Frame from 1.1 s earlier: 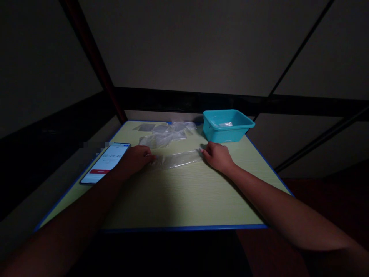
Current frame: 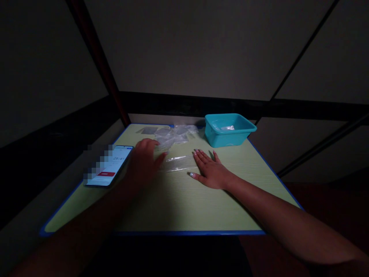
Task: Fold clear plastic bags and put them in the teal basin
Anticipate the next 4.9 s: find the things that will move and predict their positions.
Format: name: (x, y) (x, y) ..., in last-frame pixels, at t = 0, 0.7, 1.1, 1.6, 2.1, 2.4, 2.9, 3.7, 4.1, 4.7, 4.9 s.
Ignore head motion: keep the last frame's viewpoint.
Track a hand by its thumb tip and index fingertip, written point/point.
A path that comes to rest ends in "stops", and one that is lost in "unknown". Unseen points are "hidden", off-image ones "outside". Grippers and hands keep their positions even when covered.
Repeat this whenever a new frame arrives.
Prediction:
clear plastic bag: (178, 163) (177, 162) (174, 162) (181, 163) (177, 164) (177, 164) (183, 163) stops
left hand: (165, 155)/(161, 146) (212, 166)/(198, 153) (204, 167)/(191, 155) (182, 170)/(175, 157) (164, 171)/(154, 159) (167, 171)/(155, 156) (178, 162)/(185, 154) (183, 167)/(183, 153) (184, 167)/(186, 154) (185, 167)/(183, 152) (185, 167)/(183, 151)
right hand: (189, 175)/(193, 153) (197, 176)/(191, 155) (195, 174)/(193, 154) (189, 176)/(193, 153) (188, 176)/(193, 153) (188, 176)/(192, 152) (188, 175)/(191, 152) (193, 178)/(201, 158) (189, 171)/(189, 153) (195, 169)/(203, 152) (193, 170)/(199, 151)

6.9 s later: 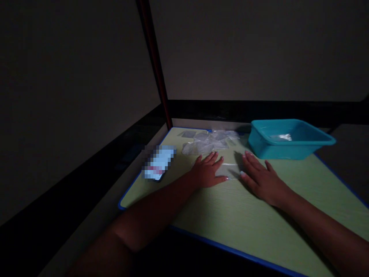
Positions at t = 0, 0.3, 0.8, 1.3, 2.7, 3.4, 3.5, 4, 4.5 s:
clear plastic bag: (224, 170) (225, 171) (225, 170) (223, 170) (222, 170) (220, 183) (215, 181) (212, 181) (213, 183)
right hand: (240, 174)/(240, 158) (228, 189)/(224, 169) (243, 181)/(238, 163) (234, 180)/(231, 161) (233, 181)/(231, 162) (231, 188)/(230, 167) (231, 190)/(230, 167) (235, 197)/(230, 169) unknown

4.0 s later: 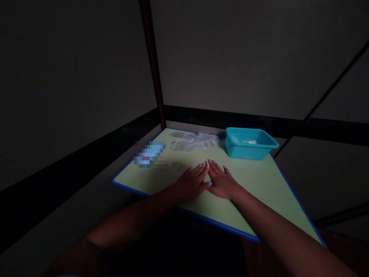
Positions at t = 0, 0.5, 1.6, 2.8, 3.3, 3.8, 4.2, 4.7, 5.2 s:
left hand: (209, 183)/(208, 168) (177, 175)/(179, 163) (212, 184)/(207, 169) (168, 166)/(168, 163) (181, 156)/(178, 157) (180, 167)/(175, 163) (179, 165)/(176, 163) (179, 156)/(175, 161) (181, 161)/(176, 164)

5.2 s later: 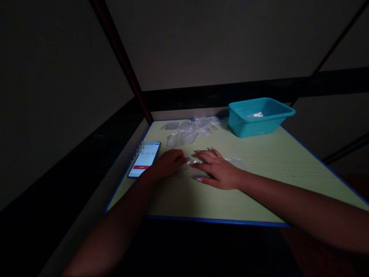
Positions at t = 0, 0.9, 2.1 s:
left hand: (187, 159)/(182, 163) (179, 164)/(181, 165) (189, 162)/(193, 148)

